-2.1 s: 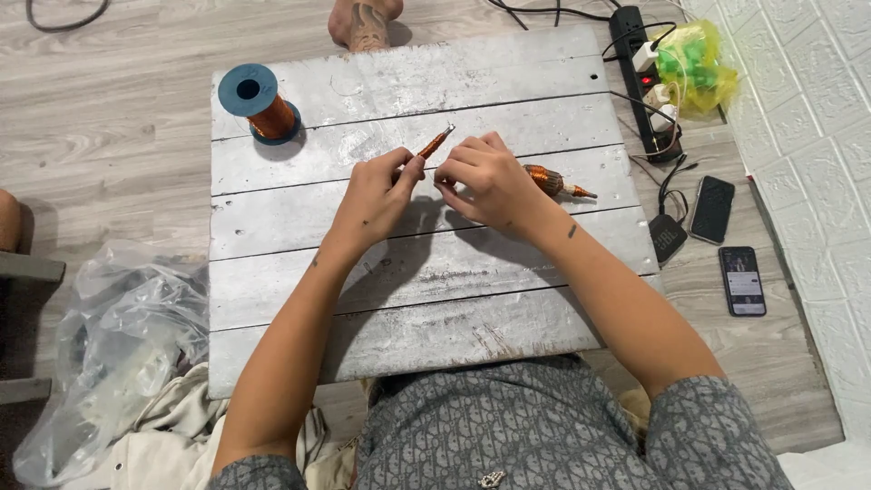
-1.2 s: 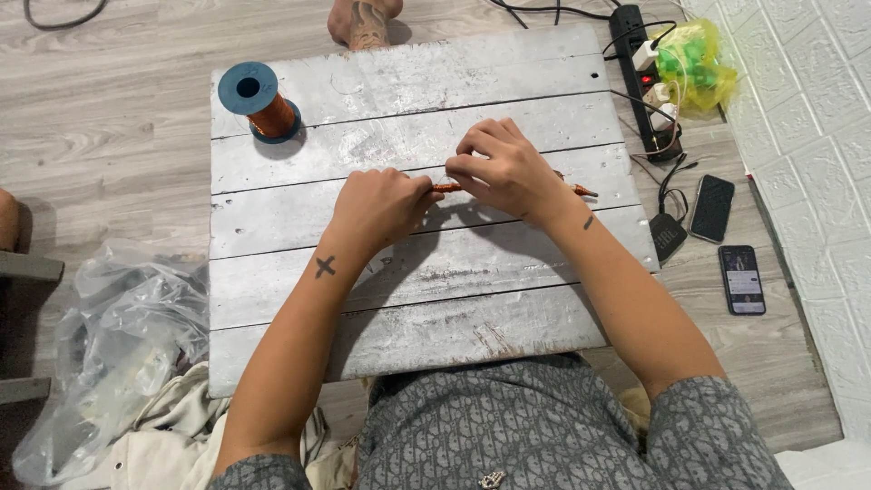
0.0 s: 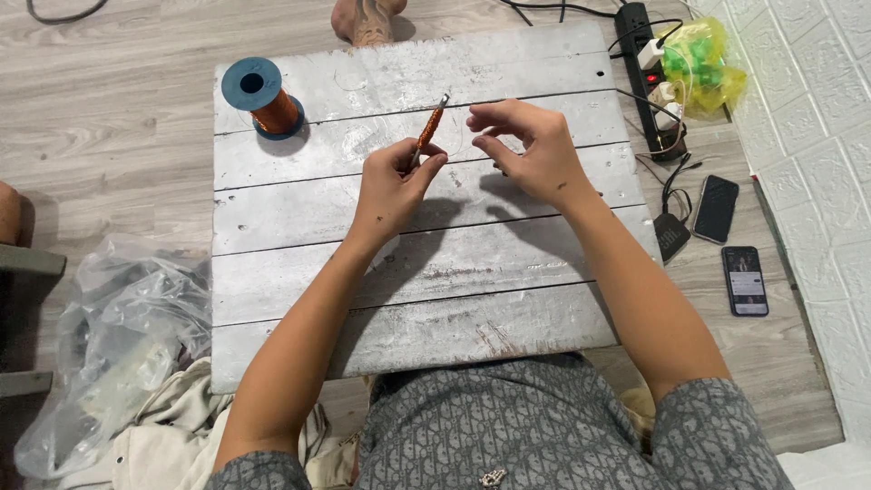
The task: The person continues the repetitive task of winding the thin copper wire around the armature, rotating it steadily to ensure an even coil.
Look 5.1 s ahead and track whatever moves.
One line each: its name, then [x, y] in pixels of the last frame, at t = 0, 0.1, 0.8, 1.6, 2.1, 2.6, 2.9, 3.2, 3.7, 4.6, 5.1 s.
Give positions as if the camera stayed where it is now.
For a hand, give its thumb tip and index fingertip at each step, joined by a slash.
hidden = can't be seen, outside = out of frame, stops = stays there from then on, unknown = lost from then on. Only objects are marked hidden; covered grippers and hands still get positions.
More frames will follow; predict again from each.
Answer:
left hand: [443, 157]/[442, 156] [445, 158]/[444, 157] [440, 157]/[441, 159] [443, 160]/[445, 167] [448, 162]/[447, 167] [443, 159]/[444, 166] [444, 161]/[444, 167] [448, 163]/[447, 168] [447, 163]/[447, 167] [450, 167]/[449, 173] [452, 172]/[452, 175]
right hand: [474, 138]/[470, 109] [474, 138]/[471, 106] [482, 140]/[468, 140] [484, 150]/[479, 149] [497, 123]/[507, 157] [510, 149]/[488, 149] [490, 139]/[495, 147] [495, 132]/[508, 158] [492, 129]/[463, 118] [476, 143]/[464, 138] [477, 160]/[504, 172]

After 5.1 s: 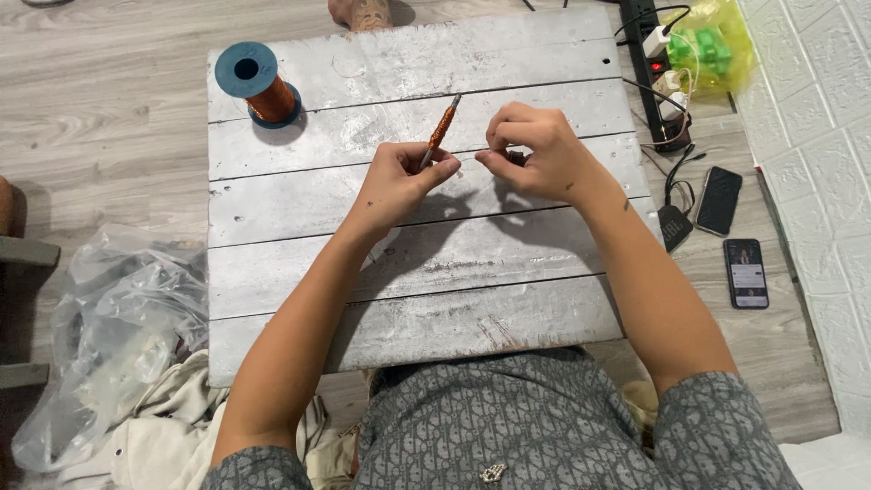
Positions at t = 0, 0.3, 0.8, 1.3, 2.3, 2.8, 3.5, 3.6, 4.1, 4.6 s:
thin metal rod wrapped in copper wire: [437, 137] [440, 137] [440, 137] [437, 123] [402, 109] [305, 66] [201, 71] [200, 79] [189, 85] [192, 86]
left hand: [455, 162]/[455, 166] [458, 171]/[457, 171] [458, 174]/[458, 174] [437, 130]/[448, 159] [403, 120]/[417, 150] [307, 75]/[335, 111] [205, 79]/[210, 136] [203, 87]/[214, 138] [188, 89]/[205, 141] [191, 89]/[200, 147]
right hand: [481, 150]/[508, 162] [478, 145]/[514, 165] [487, 138]/[505, 158] [491, 126]/[489, 141] [501, 105]/[497, 78] [460, 144]/[457, 148] [409, 181]/[399, 172] [410, 181]/[399, 173] [415, 185]/[409, 182] [428, 194]/[420, 185]

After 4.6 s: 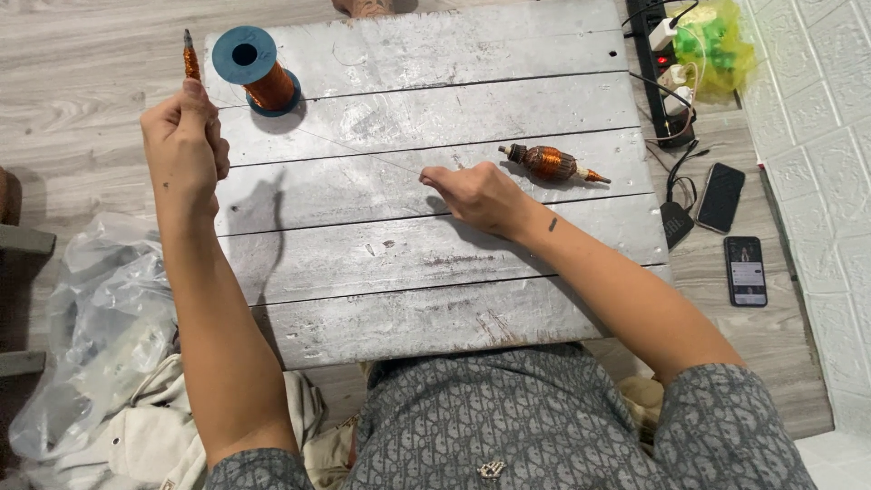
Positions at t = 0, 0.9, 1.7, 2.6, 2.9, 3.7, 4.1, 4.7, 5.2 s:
thin metal rod wrapped in copper wire: [192, 72] [416, 171] [406, 141] [425, 198] [419, 188] [433, 210] [407, 152] [436, 188] [399, 113]
left hand: [191, 76]/[200, 136] [411, 172]/[392, 186] [397, 152]/[396, 170] [410, 204]/[422, 221] [405, 194]/[408, 199] [426, 217]/[428, 223] [409, 162]/[399, 175] [432, 190]/[416, 200] [393, 121]/[399, 148]
right hand: [432, 188]/[425, 178] [420, 185]/[429, 194] [428, 171]/[434, 170] [434, 161]/[431, 159] [441, 165]/[441, 166] [456, 146]/[452, 161] [442, 158]/[450, 170] [446, 139]/[441, 142] [434, 159]/[429, 157]

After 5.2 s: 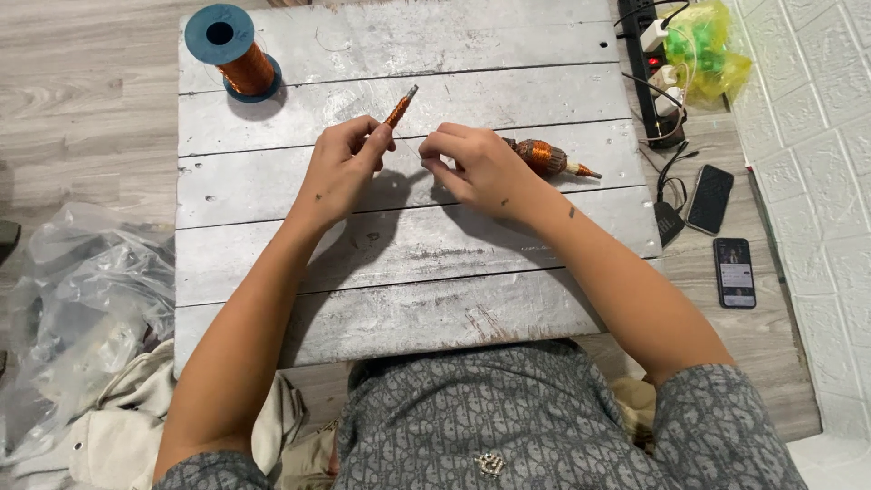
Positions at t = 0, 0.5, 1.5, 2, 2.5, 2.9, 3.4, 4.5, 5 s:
thin metal rod wrapped in copper wire: [393, 117] [420, 156] [422, 176] [403, 122] [406, 122] [410, 126] [424, 139] [402, 122] [405, 122]
left hand: [387, 125]/[393, 152] [411, 164]/[395, 175] [414, 190]/[400, 185] [399, 133]/[394, 151] [402, 130]/[408, 138] [407, 133]/[416, 139] [418, 141]/[426, 154] [392, 129]/[406, 149] [394, 129]/[402, 157]
right hand: [428, 163]/[423, 161] [437, 159]/[436, 162] [442, 181]/[438, 182] [441, 163]/[443, 168] [435, 150]/[427, 159] [438, 148]/[436, 147] [435, 151]/[427, 147] [439, 153]/[435, 161] [431, 150]/[429, 158]

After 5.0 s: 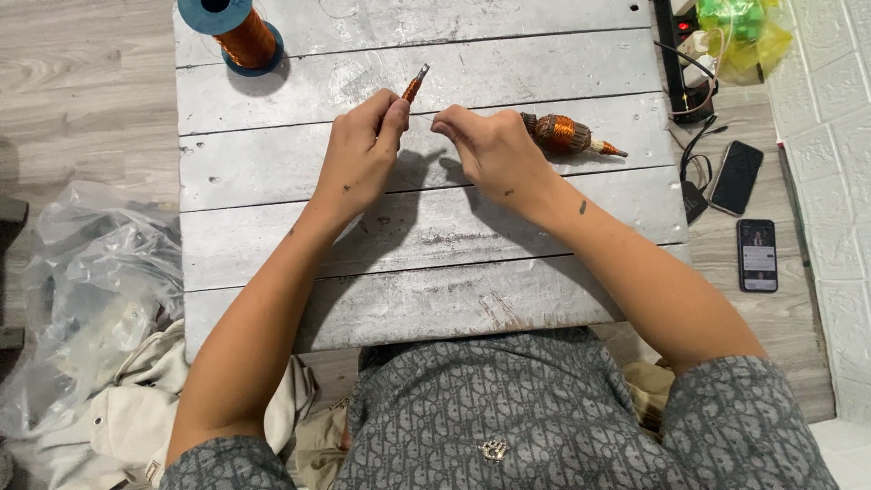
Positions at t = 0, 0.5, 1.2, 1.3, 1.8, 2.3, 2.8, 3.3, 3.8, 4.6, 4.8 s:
thin metal rod wrapped in copper wire: [410, 93] [404, 90] [426, 113] [426, 113] [423, 119] [425, 139] [446, 161] [431, 110] [434, 119] [429, 106] [437, 125]
motor armature with copper windings: [565, 135] [565, 135] [565, 135] [565, 135] [565, 135] [565, 135] [565, 135] [565, 135] [565, 135] [522, 151] [516, 150]
left hand: [398, 100]/[407, 132] [398, 98]/[399, 132] [420, 121]/[411, 130] [419, 123]/[410, 129] [418, 126]/[415, 137] [420, 156]/[414, 154] [443, 167]/[437, 179] [424, 117]/[424, 128] [440, 128]/[414, 146] [431, 114]/[415, 142] [445, 132]/[427, 147]
right hand: [438, 124]/[435, 133] [450, 124]/[443, 129] [438, 130]/[436, 129] [438, 133]/[434, 129] [439, 136]/[434, 134] [443, 135]/[438, 143] [463, 111]/[461, 123] [452, 139]/[457, 140] [529, 166]/[519, 100] [530, 170]/[521, 145] [521, 172]/[512, 144]

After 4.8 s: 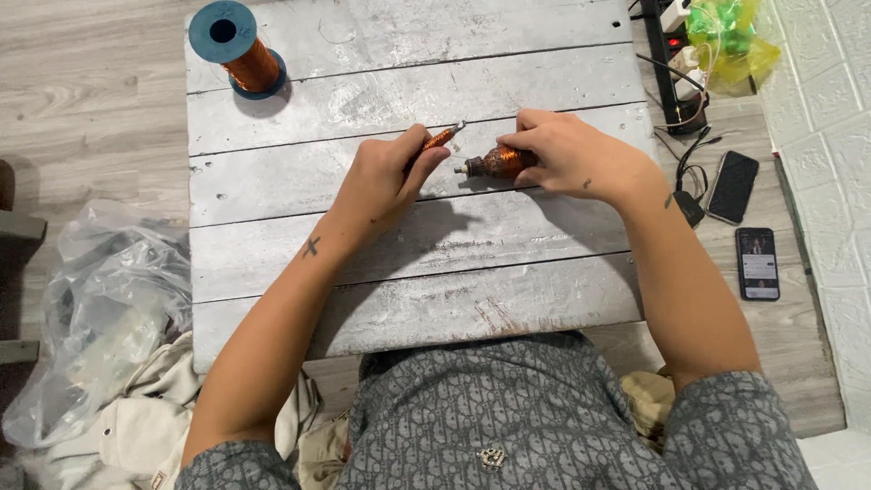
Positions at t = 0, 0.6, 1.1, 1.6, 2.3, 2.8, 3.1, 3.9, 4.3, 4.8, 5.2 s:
thin metal rod wrapped in copper wire: [435, 140] [401, 110] [391, 116] [283, 62] [147, 95] [107, 93] [255, 68] [430, 162] [459, 213] [441, 164] [451, 157]
motor armature with copper windings: [510, 162] [487, 184] [525, 104] [513, 136] [571, 86] [601, 57] [602, 63] stops
left hand: [443, 146]/[426, 161] [409, 120]/[395, 143] [393, 124]/[375, 150] [286, 64]/[305, 109] [86, 63]/[145, 93] [47, 64]/[108, 86] [264, 72]/[271, 116] [436, 167]/[420, 181] [456, 220]/[451, 227] [442, 173]/[437, 193] [450, 167]/[439, 183]
right hand: [518, 183]/[508, 157] [509, 191]/[480, 170] [512, 130]/[511, 83] [532, 147]/[499, 117] [572, 105]/[568, 62] [583, 66]/[610, 42] [597, 82]/[627, 78] [452, 176]/[449, 177] [474, 173]/[480, 174] [470, 166]/[473, 168] [478, 166]/[478, 163]

